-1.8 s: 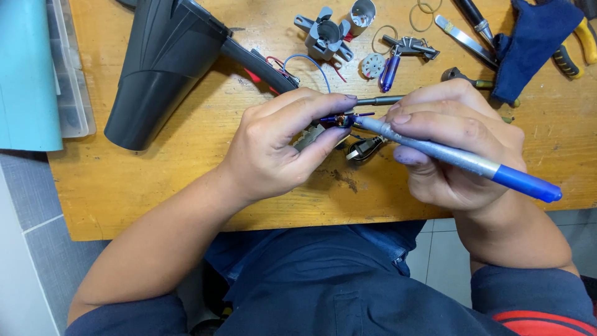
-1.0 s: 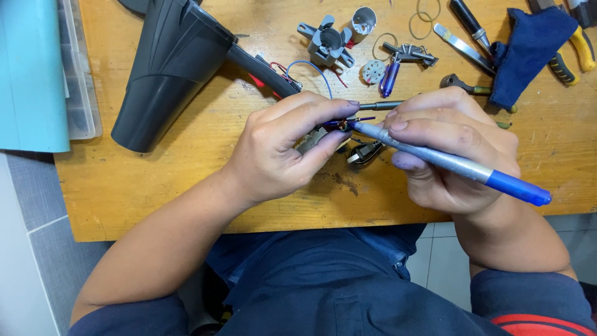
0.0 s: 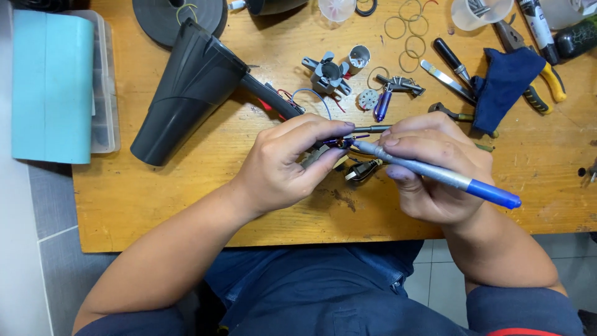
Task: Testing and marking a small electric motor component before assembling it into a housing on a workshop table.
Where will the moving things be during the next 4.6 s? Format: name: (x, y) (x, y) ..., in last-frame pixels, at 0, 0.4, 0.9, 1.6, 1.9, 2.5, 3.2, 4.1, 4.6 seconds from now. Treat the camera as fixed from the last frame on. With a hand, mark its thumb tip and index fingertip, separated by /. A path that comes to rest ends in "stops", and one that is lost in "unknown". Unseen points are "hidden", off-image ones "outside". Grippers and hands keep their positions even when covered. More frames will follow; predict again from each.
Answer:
small motor rotor with copper windings: (344, 142) (344, 141) (344, 141) (345, 142) (345, 141) (346, 142) (347, 144) (347, 144) (334, 124)
silver and blue marker pen: (433, 172) (431, 176) (433, 175) (429, 177) (428, 178) (440, 171) (438, 172) (442, 170) (452, 162)
left hand: (341, 149)/(349, 129) (341, 149)/(349, 127) (341, 151)/(348, 127) (342, 151)/(348, 127) (341, 150)/(348, 128) (339, 149)/(348, 130) (340, 149)/(351, 131) (341, 149)/(352, 132) (336, 145)/(338, 110)
right hand: (390, 169)/(387, 148) (392, 173)/(385, 150) (392, 171)/(388, 148) (386, 173)/(383, 150) (386, 174)/(381, 151) (396, 166)/(392, 143) (393, 169)/(388, 147) (393, 164)/(392, 145) (407, 153)/(405, 136)

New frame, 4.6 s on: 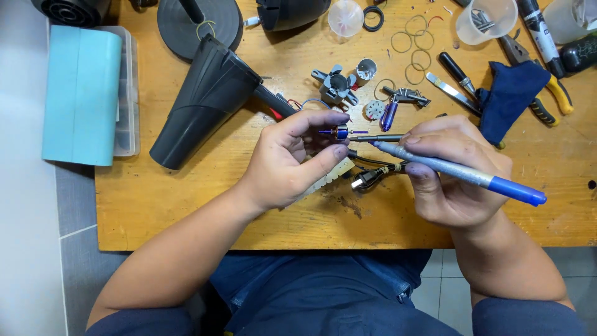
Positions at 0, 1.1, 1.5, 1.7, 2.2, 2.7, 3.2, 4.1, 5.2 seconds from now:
small motor rotor with copper windings: (341, 133) (351, 147) (350, 150) (350, 151) (348, 139) (347, 139) (351, 148) stops
silver and blue marker pen: (454, 170) (448, 174) (442, 172) (439, 173) (451, 175) (449, 175) (443, 181) stops
left hand: (342, 153)/(345, 119) (350, 160)/(355, 136) (351, 161)/(356, 138) (352, 162)/(357, 138) (347, 153)/(353, 128) (348, 156)/(353, 127) (349, 161)/(353, 135) stops
right hand: (411, 160)/(408, 145) (408, 167)/(404, 147) (403, 166)/(398, 150) (400, 167)/(397, 151) (411, 166)/(409, 149) (409, 166)/(407, 151) (402, 179)/(399, 156) stops

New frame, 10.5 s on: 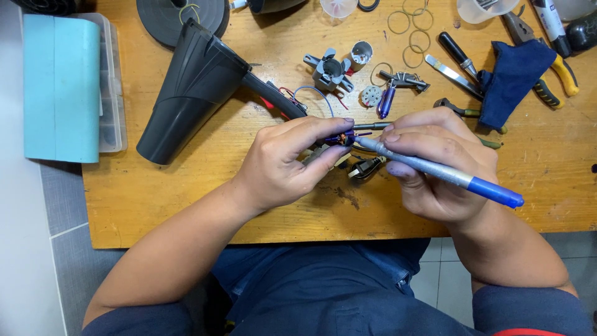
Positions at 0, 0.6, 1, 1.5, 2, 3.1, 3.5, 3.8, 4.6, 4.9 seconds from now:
small motor rotor with copper windings: (346, 139) (346, 138) (346, 138) (346, 139) (348, 139) (346, 138) (346, 139) (348, 141) (348, 139) (337, 128)
silver and blue marker pen: (437, 170) (437, 168) (433, 172) (432, 172) (432, 174) (436, 172) (434, 175) (437, 174) (445, 168) (472, 160)
left hand: (344, 149)/(348, 124) (344, 148)/(348, 125) (343, 149)/(347, 125) (344, 150)/(347, 124) (345, 152)/(346, 125) (343, 151)/(344, 125) (341, 149)/(348, 126) (344, 151)/(349, 128) (342, 149)/(350, 129) (339, 146)/(337, 117)
right hand: (392, 166)/(387, 143) (393, 165)/(390, 141) (389, 170)/(386, 147) (391, 169)/(385, 146) (390, 170)/(385, 146) (392, 169)/(389, 145) (389, 171)/(386, 146) (392, 170)/(387, 146) (394, 161)/(393, 142) (420, 153)/(419, 131)

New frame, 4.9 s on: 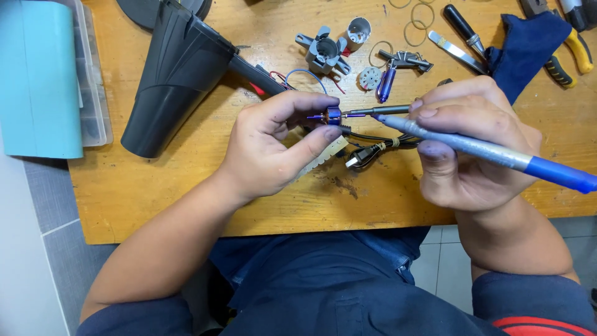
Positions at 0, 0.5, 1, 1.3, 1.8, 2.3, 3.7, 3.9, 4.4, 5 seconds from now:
small motor rotor with copper windings: (333, 116) (318, 95) (317, 107) (320, 137) (271, 98) (269, 99) (326, 159) (316, 130) (295, 110) (309, 100)
silver and blue marker pen: (480, 149) (427, 106) (392, 62) (362, 88) (339, 91) (343, 97) (393, 139) (527, 149) (482, 177) (430, 139)
translucent blue marker cap: (386, 84) (386, 84) (386, 84) (386, 84) (392, 82) (447, 46) (455, 94) outside (514, 178) hidden
left hand: (335, 135)/(333, 103) (317, 109)/(324, 84) (309, 116)/(331, 98) (315, 146)/(332, 129) (252, 92)/(289, 107) (250, 92)/(287, 111) (316, 154)/(346, 156) (304, 132)/(337, 120) (277, 114)/(314, 103) (297, 107)/(319, 94)
right hand: (423, 142)/(423, 117) (398, 94)/(396, 77) (410, 76)/(402, 24) (382, 103)/(392, 41) (388, 91)/(401, 81) (458, 49)/(452, 30) (458, 92)/(410, 106) outside/(588, 124) (544, 171)/(485, 175) (380, 121)/(389, 50)

